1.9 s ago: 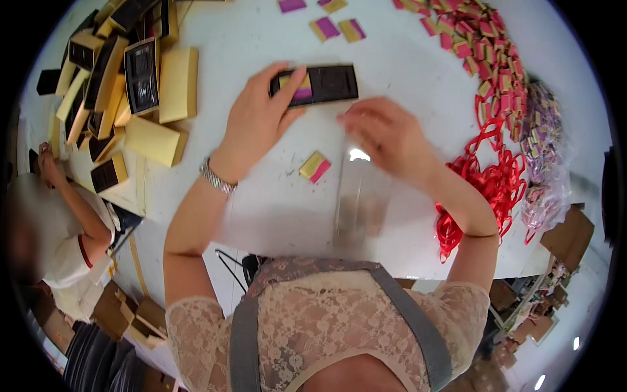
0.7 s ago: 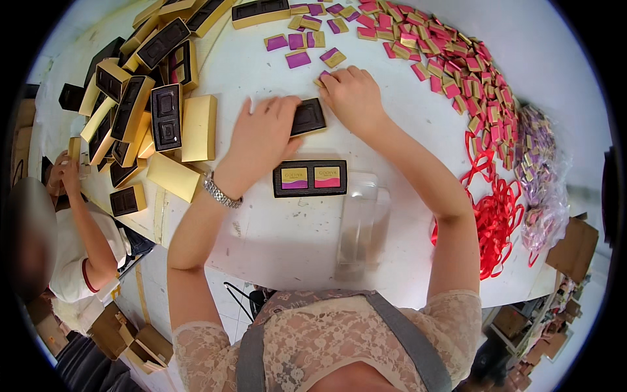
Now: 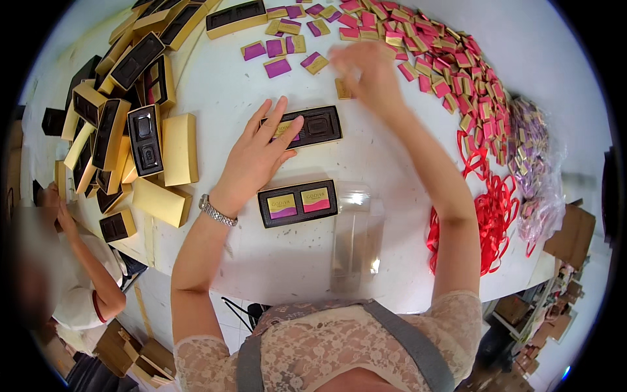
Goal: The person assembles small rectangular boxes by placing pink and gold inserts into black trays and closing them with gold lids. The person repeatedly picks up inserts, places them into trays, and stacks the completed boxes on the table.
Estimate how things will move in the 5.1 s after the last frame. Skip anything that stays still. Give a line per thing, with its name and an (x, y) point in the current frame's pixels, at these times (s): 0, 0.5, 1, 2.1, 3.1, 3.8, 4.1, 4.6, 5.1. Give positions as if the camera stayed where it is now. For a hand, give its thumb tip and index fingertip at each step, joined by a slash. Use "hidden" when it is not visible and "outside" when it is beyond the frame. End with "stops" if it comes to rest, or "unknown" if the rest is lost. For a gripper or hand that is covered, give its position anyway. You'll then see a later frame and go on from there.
gold box with black tray: (306, 127) (299, 127) (326, 178) stops
gold box with black tray: (236, 19) (236, 19) (229, 20) (318, 112) (321, 112) (321, 133) stops
gold box with black tray: (179, 149) (179, 149) (179, 149) (179, 149) (179, 149) (180, 137) (242, 110) (259, 99) (256, 108)
purple and gold insert: (287, 130) (282, 129) (314, 167) stops
pink and gold insert: hidden (313, 118) (338, 190) stops
purple and gold insert: (343, 88) (343, 88) (341, 84) (307, 118) (306, 111) (307, 124) stops
pink and gold insert: hidden hidden hidden hidden (380, 139) (336, 143) stops
purple and gold insert: (315, 63) (315, 63) (315, 63) (315, 63) (315, 63) (311, 63) (341, 83) (338, 85) (342, 92)
left hand: (288, 154)/(299, 119) (289, 152)/(284, 113) (222, 40)/(222, 9) (305, 136)/(316, 100) (302, 127)/(315, 96) (190, 164)/(188, 132) (226, 126)/(225, 101) (250, 121)/(241, 87) (248, 133)/(225, 87)
right hand: (334, 69)/(330, 55) (320, 122)/(310, 111) (330, 112)/(330, 97) (327, 126)/(324, 107) (374, 142)/(380, 129) (321, 65)/(310, 56) (346, 91)/(347, 85) (357, 80)/(351, 71) (289, 85)/(281, 78)

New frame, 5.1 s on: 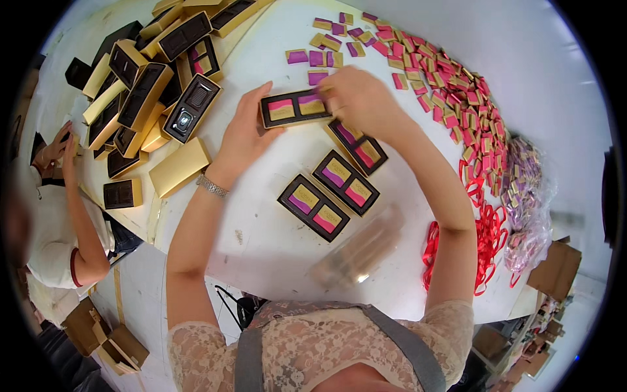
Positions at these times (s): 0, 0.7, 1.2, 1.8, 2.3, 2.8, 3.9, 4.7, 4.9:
gold box with black tray: (297, 108) (302, 130) (332, 220) stops
gold box with black tray: (204, 60) (204, 60) (229, 65) (319, 145) (341, 184) stops
gold box with black tray: hidden hidden hidden (209, 82) (308, 128) (337, 124) (339, 124) (363, 152) (363, 152)
gold box with black tray: hidden hidden hidden outside outside outside (292, 7) (322, 118) (344, 108)
purple and gold insert: (368, 110) (372, 120) (367, 155) (326, 133) (369, 112) (360, 102) (350, 150) stops
pink and gold insert: hidden hidden hidden hidden hidden hidden (353, 123) (377, 155) (377, 155)
purple and gold insert: hidden hidden (319, 77) (319, 77) (319, 77) (319, 77) (319, 77) (345, 86) (362, 84)
left hand: (279, 131)/(269, 82) (285, 163)/(285, 132) (234, 92)/(218, 64) (216, 101)/(199, 72) (296, 109)/(294, 118) (314, 145)/(315, 92) (283, 12)/outside (292, 141)/(292, 98) (314, 126)/(318, 82)
right hand: (329, 94)/(324, 86) (375, 113)/(365, 106) (364, 149)/(354, 145) (316, 114)/(309, 109) (363, 101)/(356, 98) (356, 119)/(353, 106) (357, 142)/(350, 130) (352, 93)/(346, 85) (371, 84)/(363, 76)

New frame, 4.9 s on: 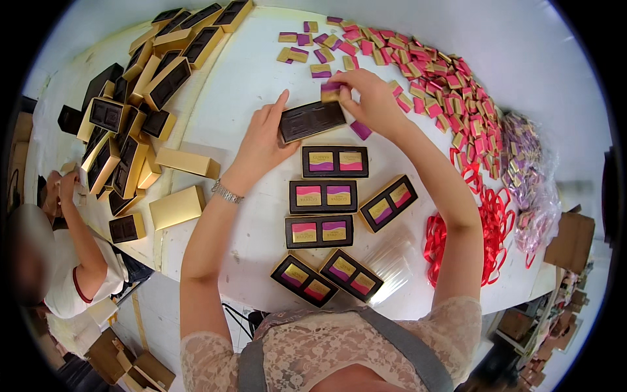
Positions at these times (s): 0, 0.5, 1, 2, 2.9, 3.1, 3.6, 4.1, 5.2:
gold box with black tray: (312, 121) (308, 120) (321, 121) (320, 127) (324, 127) (326, 128) (332, 174) (330, 167) (330, 167)
gold box with black tray: (187, 163) (187, 163) (187, 163) (192, 163) (288, 97) (293, 100) (274, 99) (295, 110) (306, 116)
purple and gold insert: (330, 92) (298, 116) (308, 122) (316, 166) stops
pink and gold insert: hidden (343, 80) (346, 79) (329, 125) hidden hidden hidden (346, 170) (346, 170)
purple and gold insert: hidden hidden hidden hidden hidden hidden (365, 132) (368, 120) (289, 121)
left hand: (293, 141)/(288, 98) (299, 140)/(282, 91) (300, 140)/(310, 113) (199, 173)/(211, 138) (311, 138)/(313, 99) (312, 133)/(314, 97) (245, 95)/(229, 79) (286, 128)/(293, 94) (299, 138)/(288, 94)
right hand: (340, 90)/(331, 83) (305, 122)/(301, 108) (344, 82)/(359, 83) (333, 143)/(333, 128) (335, 138)/(323, 123) (335, 143)/(324, 122) (341, 209)/(333, 166) (360, 124)/(366, 115) (304, 142)/(298, 128)

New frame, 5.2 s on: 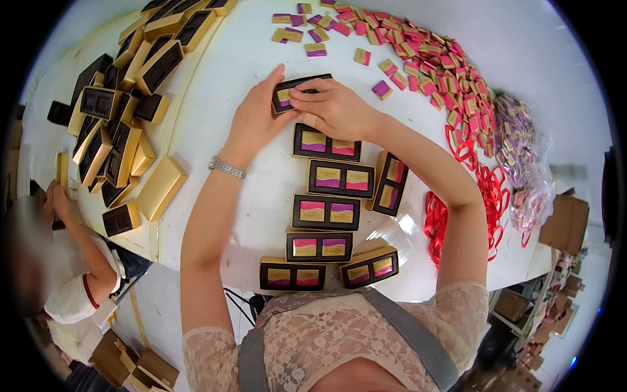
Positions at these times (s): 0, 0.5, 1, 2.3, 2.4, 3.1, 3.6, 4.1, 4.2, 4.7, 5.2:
gold box with black tray: (302, 93) (299, 84) (299, 86) (332, 106) stops
gold box with black tray: (161, 188) (161, 188) (161, 188) (280, 79) (279, 80) (290, 77) (290, 78) (290, 78) (289, 86) (314, 78) (314, 78)
gold box with black tray: (160, 67) (160, 67) (160, 67) (160, 67) (160, 67) (160, 67) (160, 67) (160, 67) (163, 56) (245, 67) (260, 69)
purple and gold insert: (286, 97) (285, 85) (284, 87) (318, 103) stops
pink and gold insert: (362, 57) (350, 62) (325, 61) (352, 106) stops
purple and gold insert: hidden hidden hidden (274, 70) (275, 74) hidden hidden (275, 77) (289, 78) stops
pink and gold insert: hidden hidden hidden hidden hidden (345, 18) (299, 71) (299, 78) (301, 87) (318, 75) (318, 75)
purple and gold insert: hidden hidden hidden hidden hidden hidden hidden (317, 49) (317, 49) (330, 56) (246, 78)
left hand: (296, 115)/(283, 71) (284, 104)/(285, 76) (285, 103)/(285, 77) (274, 102)/(252, 63) (274, 102)/(252, 62) (269, 100)/(281, 74) unknown
right hand: (301, 118)/(294, 105) (360, 63)/(356, 54) (330, 70)/(325, 61) (280, 71)/(271, 64) (280, 73)/(271, 66) (348, 32)/(348, 24) (306, 67)/(313, 65) (310, 98)/(302, 78) (314, 102)/(306, 85) (334, 61)/(329, 54) (252, 92)/(248, 79)

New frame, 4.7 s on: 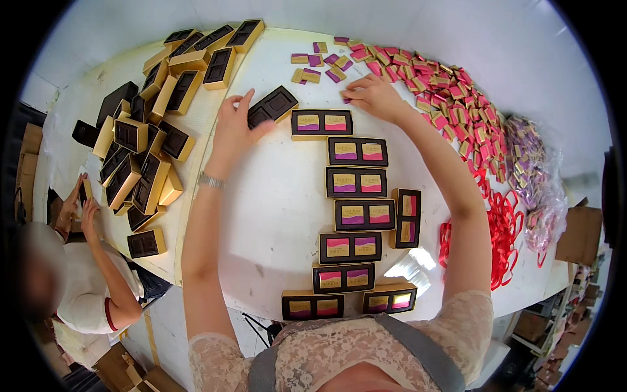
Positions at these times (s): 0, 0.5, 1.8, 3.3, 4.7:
gold box with black tray: (344, 278) (344, 278) (344, 278) (344, 278) (306, 196)
gold box with black tray: (351, 247) (351, 247) (351, 247) (351, 247) (304, 162)
gold box with black tray: (357, 182) (357, 182) (357, 182) (357, 182) (316, 104)
gold box with black tray: (358, 152) (358, 152) (358, 152) (358, 152) (326, 82)
gold box with black tray: (321, 123) (321, 123) (321, 123) (321, 123) (308, 58)
gold box with black tray: (269, 108) (285, 110) (283, 109) (253, 110) (246, 112)
purple and gold insert: (348, 96) (271, 119) (272, 111) (244, 120) (243, 120)
pink and gold insert: hidden hidden (305, 100) (257, 99) (258, 100)
left hand: (269, 121)/(255, 95) (275, 134)/(264, 97) (276, 129)/(264, 96) (248, 137)/(234, 106) (320, 213)/(337, 176)
right hand: (352, 100)/(347, 93) (277, 132)/(273, 119) (306, 100)/(297, 94) (364, 101)/(356, 86) (310, 115)/(303, 77)

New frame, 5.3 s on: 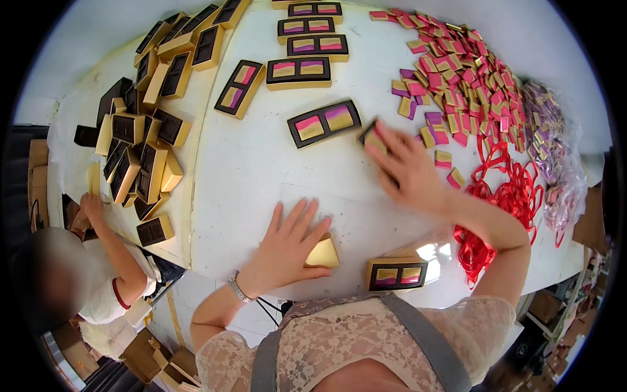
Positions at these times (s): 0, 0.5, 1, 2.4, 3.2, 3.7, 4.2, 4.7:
gold box with black tray: (313, 253) (276, 18) (289, 21) hidden hidden hidden hidden hidden
gold box with black tray: (384, 152) outside outside hidden hidden hidden hidden hidden
gold box with black tray: (324, 123) (324, 123) (324, 123) (324, 123) (324, 123) (324, 123) (324, 123) (262, 166)
gold box with black tray: hidden hidden hidden (336, 177) (376, 182) (373, 170) (373, 175) (304, 126)
gold box with black tray: hidden hidden hidden (291, 229) (329, 245) stops
gold box with black tray: hidden hidden hidden (353, 240) (368, 267) stops
purple and gold insert: hidden hidden hidden (396, 83) (357, 182) (358, 170) (359, 175) (290, 127)
pink and gold insert: hidden hidden hidden hidden hidden (412, 103) (385, 173) hidden
left hand: (322, 269)/(324, 217) (302, 42)/(302, 16) (244, 103)/(217, 75) (364, 246)/(356, 205) (365, 201)/(362, 139) (359, 190)/(371, 160) (357, 195)/(369, 164) (255, 182)/(258, 152)
right hand: (386, 167)/(371, 140) (348, 47)/(340, 19) (391, 289)/(367, 267) (399, 86)/(396, 78) (362, 204)/(359, 187) (409, 113)/(408, 105) (386, 191)/(386, 177) (320, 137)/(307, 116)

